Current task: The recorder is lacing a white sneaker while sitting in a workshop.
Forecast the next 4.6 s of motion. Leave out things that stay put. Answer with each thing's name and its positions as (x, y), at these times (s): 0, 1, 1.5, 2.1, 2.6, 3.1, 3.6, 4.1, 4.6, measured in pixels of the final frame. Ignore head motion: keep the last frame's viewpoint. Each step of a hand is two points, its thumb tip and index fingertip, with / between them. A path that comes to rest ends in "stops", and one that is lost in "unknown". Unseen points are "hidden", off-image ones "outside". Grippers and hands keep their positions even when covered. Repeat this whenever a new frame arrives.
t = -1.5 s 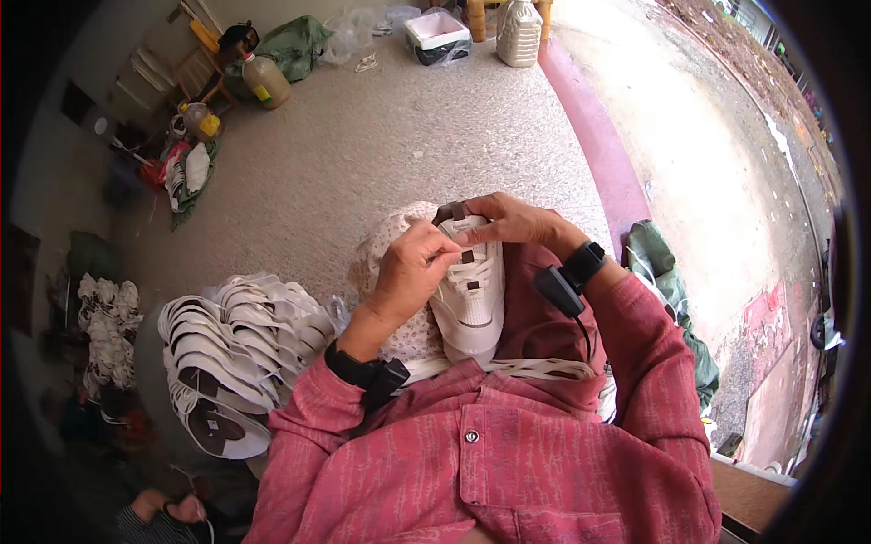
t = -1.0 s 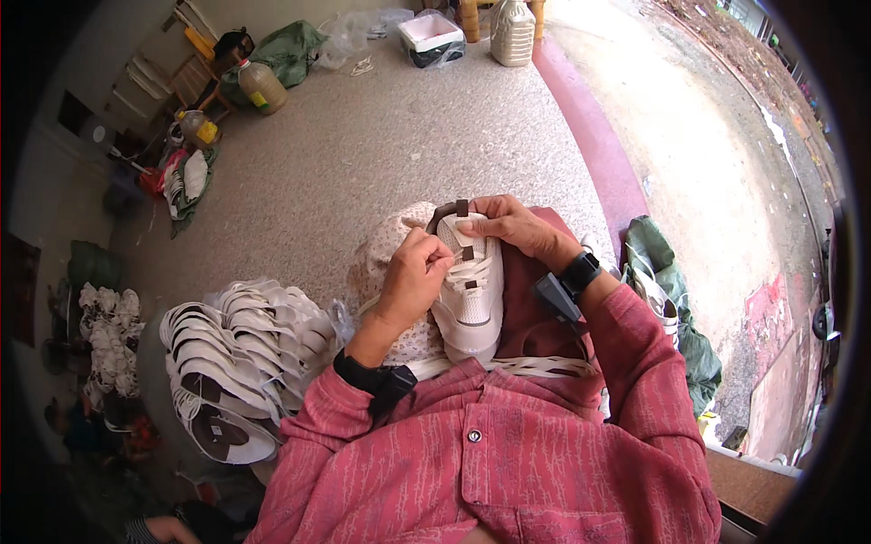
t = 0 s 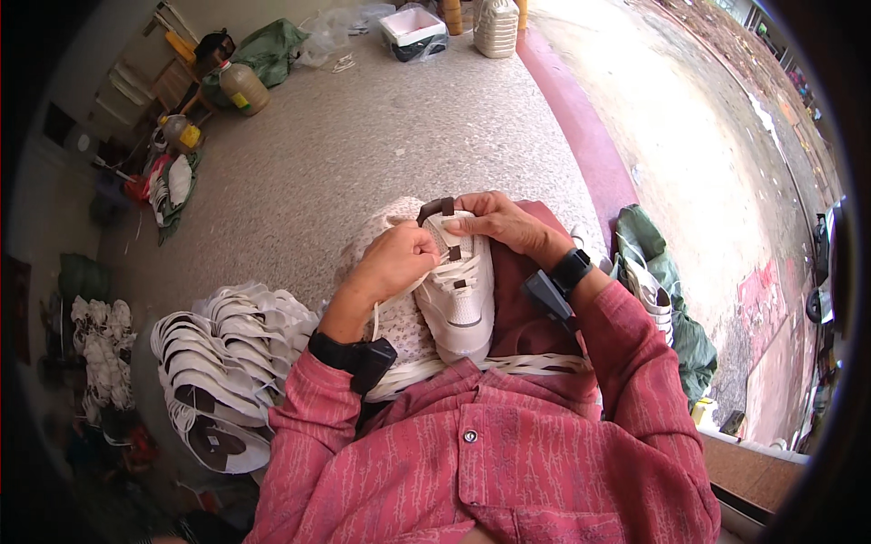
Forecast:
flat white shoelace: (446, 262) (448, 261) (449, 262) (454, 263) (456, 264) (456, 265) (470, 250) stops
left hand: (435, 260)/(428, 260) (442, 257)/(442, 253) (447, 261)/(444, 255) (447, 261)/(447, 257) (448, 262)/(440, 215) (448, 261)/(447, 222) (447, 249)/(447, 222) (425, 236)/(426, 202) (436, 263)/(434, 263)
right hand: (449, 225)/(433, 219) (449, 228)/(434, 221) (456, 231)/(442, 224) (467, 258)/(447, 231) (469, 256)/(447, 223) (469, 266)/(469, 256) (657, 182)/(651, 178) (637, 194)/(633, 189) (500, 241)/(491, 231)

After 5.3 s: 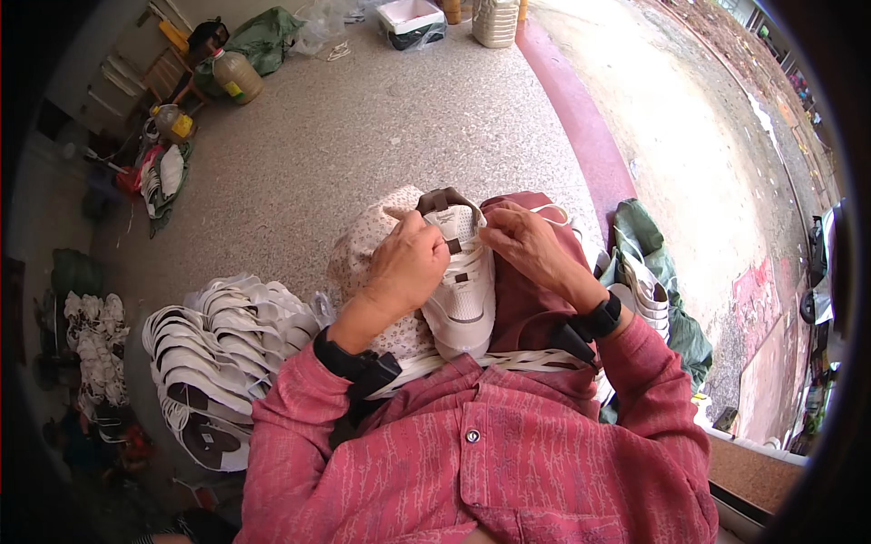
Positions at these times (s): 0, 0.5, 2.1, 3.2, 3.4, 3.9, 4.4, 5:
flat white shoelace: (470, 250) (474, 244) (469, 250) (427, 242) (439, 236) (460, 242) stops
left hand: (443, 244)/(433, 244) (438, 240)/(438, 228) (465, 246)/(465, 237) (269, 199)/(266, 189) (384, 234)/(388, 212) (456, 236)/(451, 221) (449, 237)/(437, 226) (457, 241)/(434, 235)
right hand: (488, 232)/(492, 235) (572, 201)/(570, 213) (498, 235)/(494, 234) (501, 230)/(471, 213) (493, 238)/(485, 231) (487, 243)/(490, 255) (493, 248)/(487, 239) (493, 246)/(488, 232)

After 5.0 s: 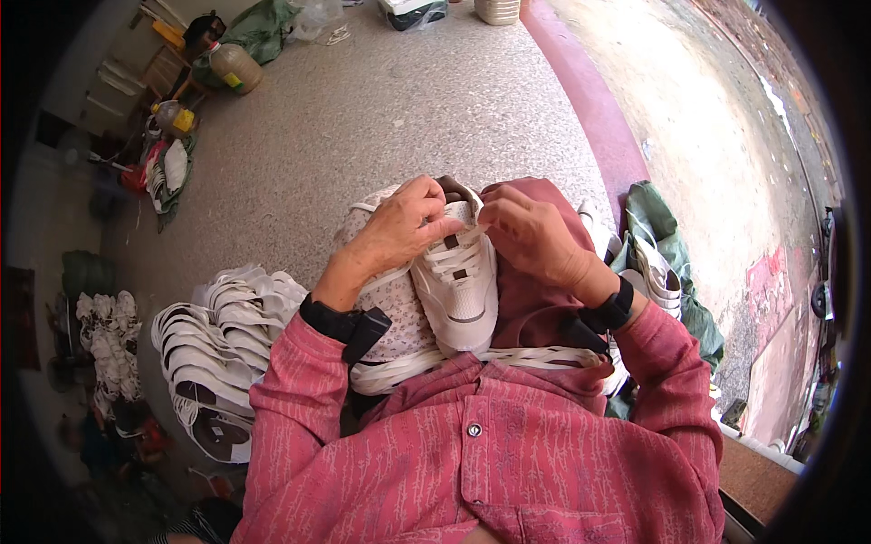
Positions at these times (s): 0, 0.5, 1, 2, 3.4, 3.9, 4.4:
flat white shoelace: (459, 234) (450, 227) (445, 251) (434, 253) (381, 272) (367, 326) (431, 271)
left hand: (456, 232)/(433, 225) (430, 203)/(435, 209) (408, 277)/(429, 283) (397, 300)/(431, 273) (226, 284)/(233, 266) (251, 276)/(263, 267) (423, 248)/(423, 247)
right hand: (493, 238)/(487, 223) (494, 241)/(484, 219) (463, 215)/(465, 204) (622, 213)/(618, 216) (408, 280)/(408, 271) (411, 323)/(390, 300) (448, 241)/(448, 236)

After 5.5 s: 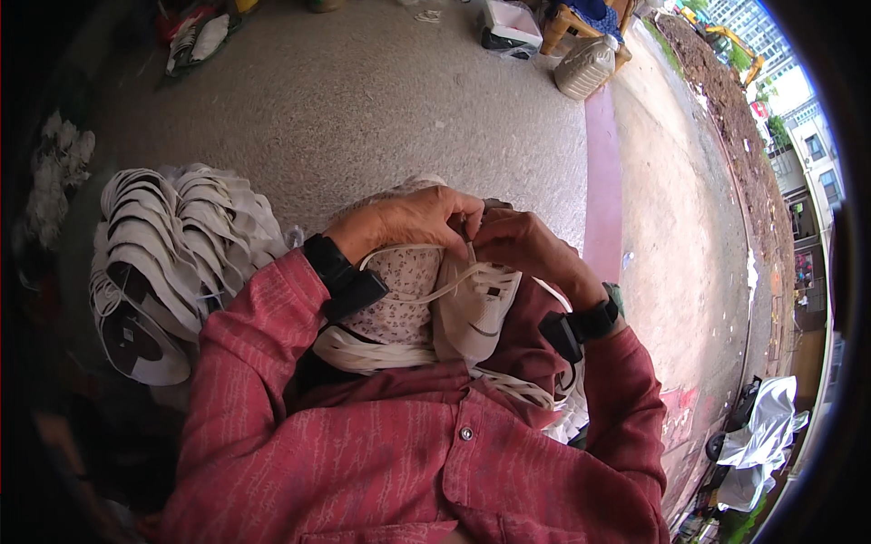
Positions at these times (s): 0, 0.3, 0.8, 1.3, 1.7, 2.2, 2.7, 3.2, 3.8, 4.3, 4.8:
white sneaker with brown collar: (476, 287) (483, 288) (490, 288) (487, 284) (483, 284) (485, 279) (495, 290) (489, 290) stops
flat white shoelace: (465, 272) (490, 269) (495, 257) (496, 254) (498, 249) (492, 243) stops
left hand: (465, 258)/(467, 240) (486, 267)/(477, 251) (475, 255)/(462, 262) (472, 249)/(470, 250) (497, 242)/(505, 226) (495, 196)/(501, 226) (494, 195)/(497, 223) (485, 235)/(499, 224) (487, 167)/(495, 213) (453, 133)/(501, 192) (484, 156)/(506, 214)
right hand: (484, 260)/(480, 251) (557, 205)/(556, 200) (627, 202)/(624, 204) (551, 266)/(549, 262) (523, 239)/(509, 244) (652, 349)/(641, 345) (667, 396)/(659, 393) (658, 403)/(652, 398) (602, 282)/(600, 268) (517, 269)/(514, 259) (517, 268)/(524, 264)

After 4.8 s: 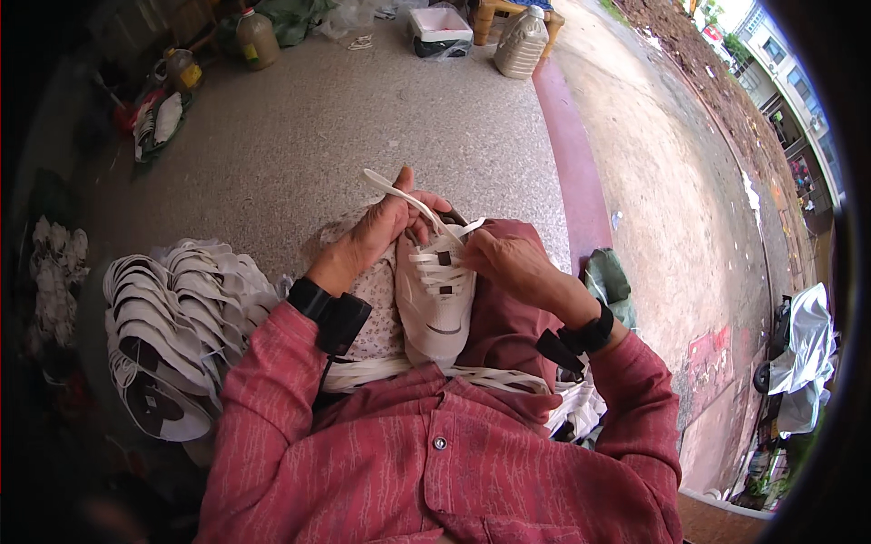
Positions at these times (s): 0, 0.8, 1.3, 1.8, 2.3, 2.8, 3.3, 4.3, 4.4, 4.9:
left hand: (399, 167)/(447, 213) (413, 249)/(412, 246) (412, 272)/(399, 266) (428, 249)/(426, 239) (439, 248)/(442, 229) (447, 243)/(441, 234) (453, 221)/(460, 220) (375, 169)/(389, 191) (365, 189)/(363, 216) (336, 208)/(327, 215)
right hand: (470, 261)/(478, 255) (475, 276)/(474, 262) (463, 268)/(471, 258) (465, 245)/(473, 238) (449, 238)/(455, 235) (455, 237)/(456, 237) (449, 239)/(445, 234) (490, 182)/(466, 192) (522, 173)/(503, 179) (553, 204)/(538, 210)

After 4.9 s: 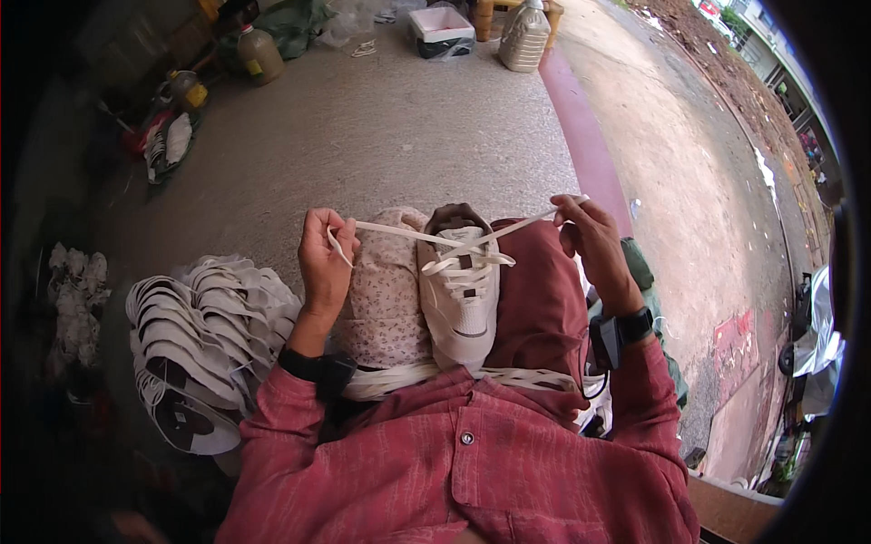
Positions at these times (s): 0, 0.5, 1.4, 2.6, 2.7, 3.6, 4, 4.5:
flat white shoelace: (464, 250) (461, 251) (462, 251) (455, 256) (456, 256) (455, 260) (453, 258) (442, 252)
left hand: (350, 220)/(342, 227) (319, 220)/(337, 212) (303, 232)/(312, 203) (282, 239)/(291, 227) (282, 240)/(292, 229) (367, 229)/(373, 220) (310, 209)/(318, 208) (285, 209)/(301, 201)
right hand: (568, 199)/(554, 206) (581, 198)/(565, 196) (592, 191)/(573, 185) (507, 241)/(501, 252) (506, 243)/(500, 254) (511, 241)/(506, 256) (500, 244)/(496, 257) (477, 242)/(471, 239)

